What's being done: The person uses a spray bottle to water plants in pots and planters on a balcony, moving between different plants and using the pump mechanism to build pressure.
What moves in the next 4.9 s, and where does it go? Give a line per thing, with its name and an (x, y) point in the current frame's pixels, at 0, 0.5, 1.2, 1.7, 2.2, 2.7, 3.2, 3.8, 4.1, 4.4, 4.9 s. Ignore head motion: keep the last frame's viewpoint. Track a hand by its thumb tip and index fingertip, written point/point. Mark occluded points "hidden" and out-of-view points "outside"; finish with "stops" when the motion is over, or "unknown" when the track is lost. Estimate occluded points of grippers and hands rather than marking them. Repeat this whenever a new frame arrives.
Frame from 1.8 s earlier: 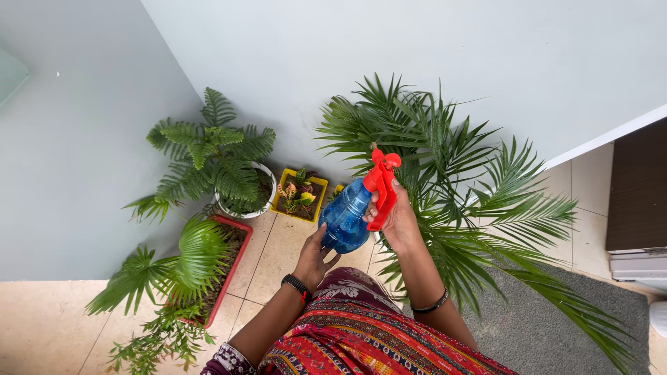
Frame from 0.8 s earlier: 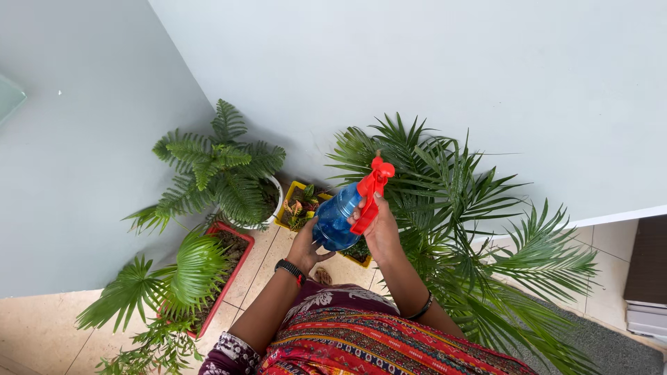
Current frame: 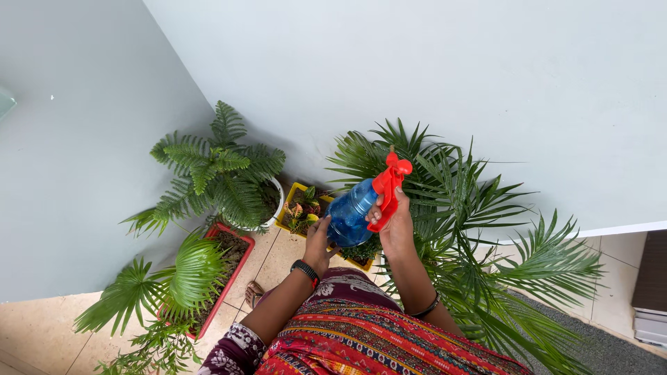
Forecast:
blue spray bottle with red pump: (361, 205) (359, 205) (271, 212) (232, 212) (212, 214) (200, 219) (193, 223) (192, 222) (196, 218) stops
left hand: (328, 217)/(324, 219) (328, 217)/(326, 219) (258, 230)/(287, 219) (224, 233)/(252, 219) (203, 237)/(229, 235) (188, 242)/(215, 241) (183, 248)/(204, 255) (180, 246)/(200, 248) (180, 243)/(202, 244) (183, 239)/(208, 238) (180, 236)/(204, 239)
right hand: (400, 188)/(381, 203) (395, 183)/(380, 199) (259, 184)/(268, 208) (211, 180)/(219, 207) (187, 181)/(194, 208) (175, 188)/(184, 214) (169, 193)/(174, 220) (175, 190)/(179, 214) (186, 184)/(187, 209) (180, 185)/(182, 208) (181, 183)/(182, 209)

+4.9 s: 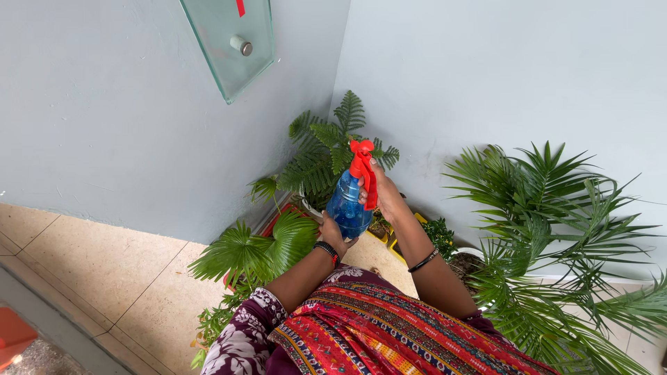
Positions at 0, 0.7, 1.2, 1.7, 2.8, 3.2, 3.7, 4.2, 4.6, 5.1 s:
blue spray bottle with red pump: (353, 193) (360, 201) (360, 204) (361, 199) (374, 180) (404, 192) (445, 238) (440, 279) (442, 299) (425, 251)
left hand: (322, 210)/(332, 217) (331, 205)/(349, 216) (334, 209)/(348, 222) (332, 210)/(338, 215) (333, 188)/(362, 192) (357, 193)/(374, 195) (385, 237)/(397, 227) (375, 281)/(379, 263) (373, 290)/(377, 274) (385, 259)/(387, 256)
right hand: (375, 161)/(364, 185) (374, 164)/(367, 187) (376, 168)/(368, 189) (386, 164)/(373, 186) (416, 170)/(397, 191) (441, 185)/(446, 162) (523, 240)/(531, 219) (538, 293)/(533, 272) (592, 360)/(587, 329) (467, 258)/(469, 240)

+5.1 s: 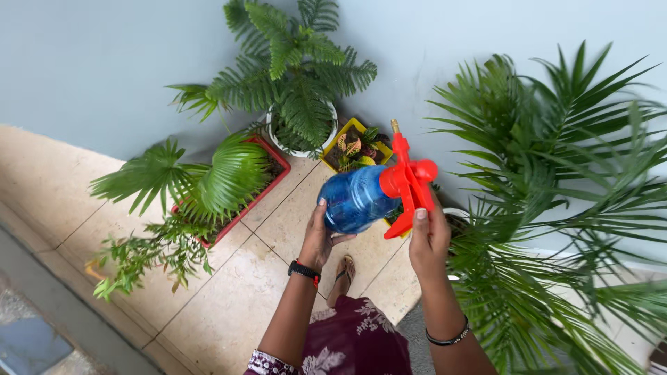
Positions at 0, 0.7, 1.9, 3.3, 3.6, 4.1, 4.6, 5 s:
blue spray bottle with red pump: (372, 194) (388, 223) (392, 246) (384, 239) (383, 234) (372, 231) (357, 209) (357, 211)
left hand: (321, 200)/(333, 199) (364, 222)/(370, 223) (377, 233)/(383, 245) (363, 259)/(371, 223) (365, 251)/(367, 216) (354, 251)/(368, 217) (346, 234)/(341, 197) (351, 229)/(342, 196)
right hand: (419, 205)/(428, 180) (424, 224)/(400, 232) (414, 244)/(403, 249) (410, 235)/(399, 240) (407, 233)/(396, 237) (385, 226)/(376, 234) (373, 202)/(365, 209) (373, 204)/(366, 211)

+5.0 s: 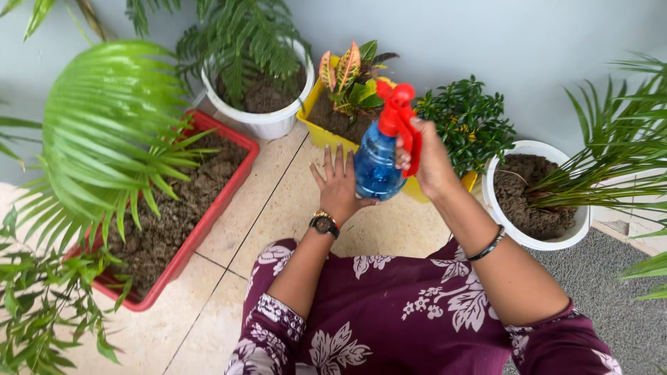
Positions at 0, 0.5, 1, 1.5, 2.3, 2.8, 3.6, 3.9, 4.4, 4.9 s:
blue spray bottle with red pump: (386, 149) (387, 158) (382, 156) (387, 164) (389, 160) (395, 164) (389, 164) (385, 163) (391, 164) (401, 167)
left hand: (377, 205)/(348, 150) (373, 215)/(349, 160) (369, 213)/(346, 159) (377, 215)/(350, 165) (376, 197)/(348, 175) (381, 199)/(354, 177) (377, 200)/(349, 179) (373, 198)/(344, 178) (377, 197)/(347, 180) (386, 203)/(359, 183)
right hand: (416, 120)/(403, 144) (431, 124)/(415, 149) (421, 119)/(407, 146) (430, 119)/(413, 141) (434, 116)/(417, 141) (443, 120)/(425, 142) (430, 121)/(416, 145) (429, 121)/(414, 142) (432, 123)/(417, 143) (443, 127)/(425, 148)

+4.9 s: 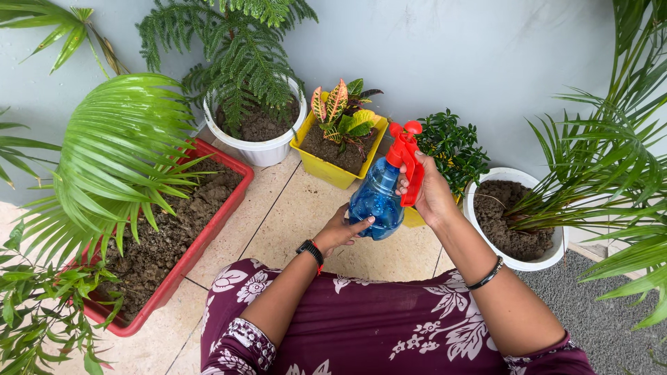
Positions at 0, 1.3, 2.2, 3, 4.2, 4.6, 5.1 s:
blue spray bottle with red pump: (385, 187) (277, 178) (241, 186) (247, 191) (204, 216) (206, 220) (199, 223)
left hand: (372, 222)/(347, 205) (236, 207)/(273, 181) (221, 214)/(250, 182) (223, 206)/(262, 177) (195, 232)/(223, 206) (211, 229)/(225, 209) (196, 234)/(218, 209)
right hand: (419, 150)/(405, 168) (315, 145)/(306, 175) (256, 147)/(258, 172) (265, 161)/(265, 189) (195, 186)/(211, 213) (188, 204)/(210, 226) (186, 207)/(203, 228)

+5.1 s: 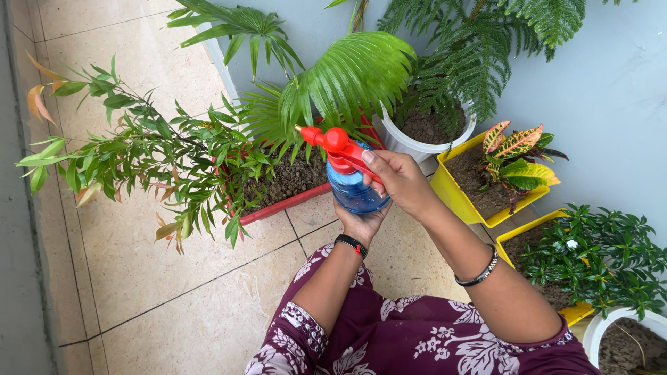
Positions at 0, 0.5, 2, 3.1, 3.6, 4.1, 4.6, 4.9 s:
blue spray bottle with red pump: (354, 174) (325, 171) (341, 158) (471, 207) (489, 222) (487, 226) (478, 219) (491, 220)
left hand: (336, 181)/(365, 172) (310, 182)/(338, 172) (301, 173)/(345, 156) (414, 189)/(442, 218) (433, 203)/(462, 240) (426, 204)/(453, 242) (418, 201)/(449, 235) (417, 198)/(445, 225)
right hand: (370, 155)/(366, 180) (342, 154)/(339, 180) (381, 125)/(365, 152) (575, 150)/(576, 129) (631, 157)/(632, 141) (644, 170)/(642, 152) (613, 162)/(609, 143) outside

